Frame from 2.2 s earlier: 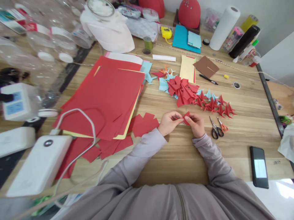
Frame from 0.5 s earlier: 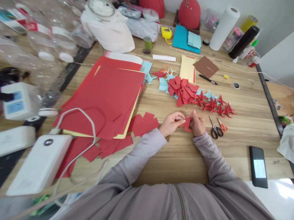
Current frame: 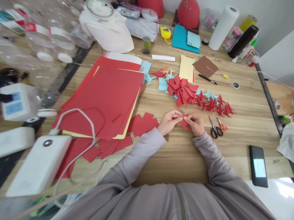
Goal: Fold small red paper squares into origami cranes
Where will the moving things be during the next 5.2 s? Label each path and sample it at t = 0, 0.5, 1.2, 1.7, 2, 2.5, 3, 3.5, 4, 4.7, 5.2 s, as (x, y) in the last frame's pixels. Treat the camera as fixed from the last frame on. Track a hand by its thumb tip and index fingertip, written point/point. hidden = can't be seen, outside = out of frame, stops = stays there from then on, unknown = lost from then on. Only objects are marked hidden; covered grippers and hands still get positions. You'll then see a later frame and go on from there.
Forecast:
partly folded red paper crane: (185, 122) (185, 123) (184, 114) (185, 113) (185, 113) (186, 113) (185, 112) (186, 115) (184, 119) (184, 122) (185, 124)
left hand: (184, 118)/(182, 118) (186, 120)/(183, 119) (183, 114)/(179, 111) (185, 119)/(182, 113) (182, 114)/(181, 111) (183, 114)/(182, 113) (184, 117)/(182, 110) (184, 119)/(182, 114) (183, 124)/(180, 117) (184, 124)/(182, 118) (183, 120)/(182, 113)
right hand: (184, 117)/(186, 123) (187, 114)/(189, 121) (184, 117)/(186, 120) (185, 117)/(186, 119) (185, 115)/(185, 119) (183, 117)/(185, 119) (184, 117)/(186, 118) (183, 121)/(186, 122) (187, 127)/(190, 120) (186, 126)/(190, 120) (184, 128)/(187, 126)

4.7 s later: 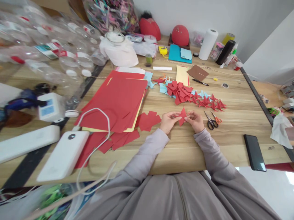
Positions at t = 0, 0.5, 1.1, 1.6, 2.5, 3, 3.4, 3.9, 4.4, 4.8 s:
partly folded red paper crane: (182, 116) (183, 117) (182, 120) (184, 115) (181, 113) (179, 113) (176, 111) (177, 111) (179, 112) (180, 113)
black-handled scissors: (210, 121) (210, 121) (210, 121) (210, 121) (210, 121) (210, 121) (210, 121) (207, 122) (190, 132) (190, 134)
left hand: (183, 117)/(181, 113) (181, 113)/(180, 110) (182, 114)/(181, 110) (183, 117)/(179, 108) (183, 116)/(180, 113) (181, 113)/(178, 113) (178, 111)/(175, 110) (178, 112)/(176, 109) (180, 113)/(178, 110) (181, 114)/(179, 111)
right hand: (184, 118)/(187, 114) (183, 120)/(185, 119) (184, 119)/(184, 123) (185, 116)/(186, 120) (181, 120)/(180, 123) (179, 120)/(178, 125) (193, 121)/(192, 124) (210, 126)/(210, 123) (190, 138)/(190, 129) (190, 138)/(187, 133)

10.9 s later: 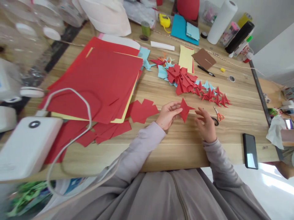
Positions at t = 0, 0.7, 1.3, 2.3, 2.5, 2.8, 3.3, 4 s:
left hand: (184, 109)/(182, 104) (182, 112)/(181, 110) (186, 115)/(185, 113) (186, 113)/(184, 113) (186, 112)/(183, 113) stops
right hand: (196, 118)/(198, 108) (187, 112)/(191, 102) (189, 110)/(191, 105) (186, 115)/(185, 112) stops

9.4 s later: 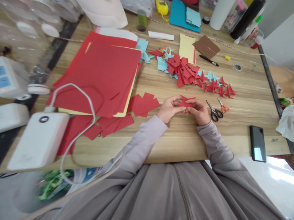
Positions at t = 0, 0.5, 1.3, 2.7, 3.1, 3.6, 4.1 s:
left hand: (188, 109)/(185, 100) (185, 106)/(183, 99) (184, 103)/(185, 98) (182, 99)/(184, 96) (185, 100)/(183, 100) (189, 106)/(185, 104) (189, 108)/(186, 105)

